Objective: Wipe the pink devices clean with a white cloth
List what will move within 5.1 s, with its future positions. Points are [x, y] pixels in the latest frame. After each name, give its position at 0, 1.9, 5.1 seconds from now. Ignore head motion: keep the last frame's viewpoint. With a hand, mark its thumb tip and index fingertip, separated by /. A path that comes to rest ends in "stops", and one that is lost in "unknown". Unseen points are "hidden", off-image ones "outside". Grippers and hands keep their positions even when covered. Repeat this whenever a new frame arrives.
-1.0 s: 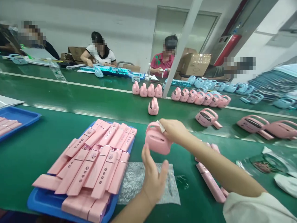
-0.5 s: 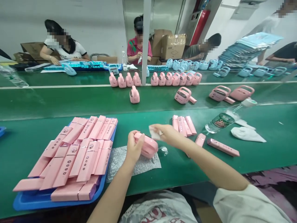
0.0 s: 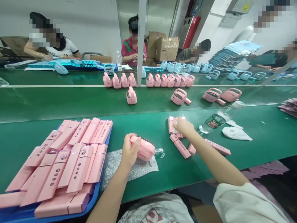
white cloth: [176, 122] [189, 100] hidden
left hand: [139, 137]/[136, 136] [138, 138]/[136, 136] [136, 153]/[139, 135]
right hand: [175, 124]/[178, 122] [193, 93]/[189, 93] unknown

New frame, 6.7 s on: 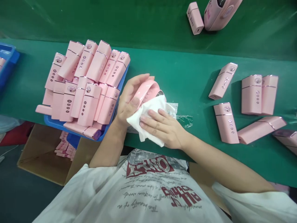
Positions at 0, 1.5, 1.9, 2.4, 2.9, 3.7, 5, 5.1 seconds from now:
pink speaker with handle: [148, 96] [165, 116] [183, 106] [187, 105] [176, 96] [186, 101] [143, 76] [146, 78]
white cloth: [148, 119] [175, 97] [192, 88] [200, 84] [205, 81] [218, 74] [161, 100] [175, 86]
left hand: [138, 102]/[149, 79] [148, 109]/[158, 92] [163, 126]/[163, 83] [171, 127]/[165, 88] [170, 118]/[171, 94] [170, 125]/[154, 80] [126, 77]/[147, 76] [128, 78]/[147, 75]
right hand: [155, 130]/[142, 120] [174, 108]/[163, 97] [202, 86]/[183, 87] [209, 83]/[192, 80] unknown

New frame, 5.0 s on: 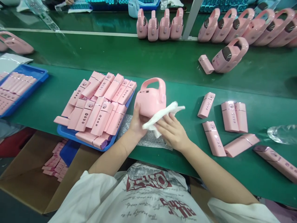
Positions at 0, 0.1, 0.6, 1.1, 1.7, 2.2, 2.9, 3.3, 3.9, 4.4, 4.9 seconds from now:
pink speaker with handle: [150, 100] [152, 102] [167, 113] [174, 120] [162, 109] [158, 101] [168, 66] [157, 47] [163, 50] stops
white cloth: [161, 116] [171, 108] [167, 100] [190, 107] [183, 103] [159, 116] [167, 126] [162, 122] [163, 123] [163, 125] [174, 118]
pink rectangular microphone: [207, 105] [207, 105] [207, 105] [207, 105] [207, 105] [207, 105] [207, 105] [207, 105] [210, 100] [173, 59] [185, 66]
pink rectangular microphone: [114, 87] [114, 87] [114, 87] [114, 87] [114, 87] [114, 87] [114, 87] [114, 87] [114, 87] [129, 91] [151, 97]
left hand: [137, 99]/[151, 98] [139, 100]/[151, 98] [153, 106]/[172, 119] [161, 113]/[164, 110] [147, 103]/[157, 106] [146, 104]/[156, 108] [168, 79]/[155, 66] [158, 49]/[152, 45] [208, 114]/[208, 105] [171, 73]/[173, 63] [123, 83]/[118, 82]
right hand: [162, 132]/[157, 121] [167, 126]/[165, 110] [183, 111]/[163, 104] [182, 106]/[178, 108] [184, 114]/[177, 102] [160, 130]/[149, 122] [168, 116]/[161, 119] [165, 113]/[159, 113] unknown

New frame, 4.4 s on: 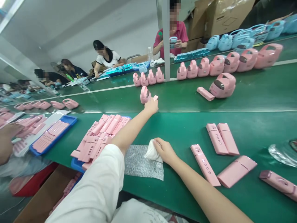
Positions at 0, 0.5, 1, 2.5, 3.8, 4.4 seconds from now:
white cloth: [153, 152] [158, 145] [165, 134] [171, 137] [149, 177] [149, 185]
pink rectangular microphone: [155, 99] [165, 102] stops
pink rectangular microphone: [122, 126] [133, 130] [149, 135] [157, 138] [165, 134] [200, 141]
left hand: [156, 108]/[157, 100] [121, 120]/[118, 120] [149, 134]/[149, 130] [151, 134]/[166, 138] [169, 134]/[167, 131] [155, 146]/[154, 135]
right hand: [154, 142]/[150, 144] [156, 137]/[156, 137] [170, 130]/[168, 129] [174, 130]/[169, 132] [145, 162]/[147, 170] [143, 174]/[144, 180]

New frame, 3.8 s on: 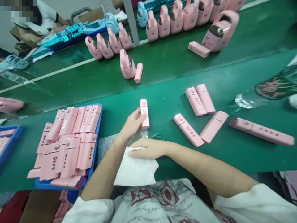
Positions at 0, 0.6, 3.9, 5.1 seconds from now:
white cloth: [135, 168] [138, 174] [125, 138] [121, 147]
pink rectangular microphone: [145, 113] [182, 110] stops
pink rectangular microphone: [71, 158] [71, 158] [134, 118] [125, 119]
left hand: [148, 113]/[146, 109] [134, 133]/[131, 120] [137, 124]/[136, 125] [125, 115]/[135, 119]
right hand: [126, 154]/[132, 160] [128, 168]/[132, 170] [137, 141]/[124, 136] [132, 157]/[121, 153]

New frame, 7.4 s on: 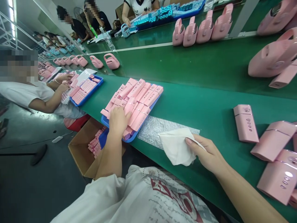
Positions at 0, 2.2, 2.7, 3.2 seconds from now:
white cloth: [179, 146] hidden [183, 125] [212, 109]
pink rectangular microphone: [129, 109] [201, 120] [201, 106] [198, 120]
left hand: [132, 111]/[126, 110] [198, 114]/[207, 122] [196, 114]/[199, 120] [192, 106]/[204, 121]

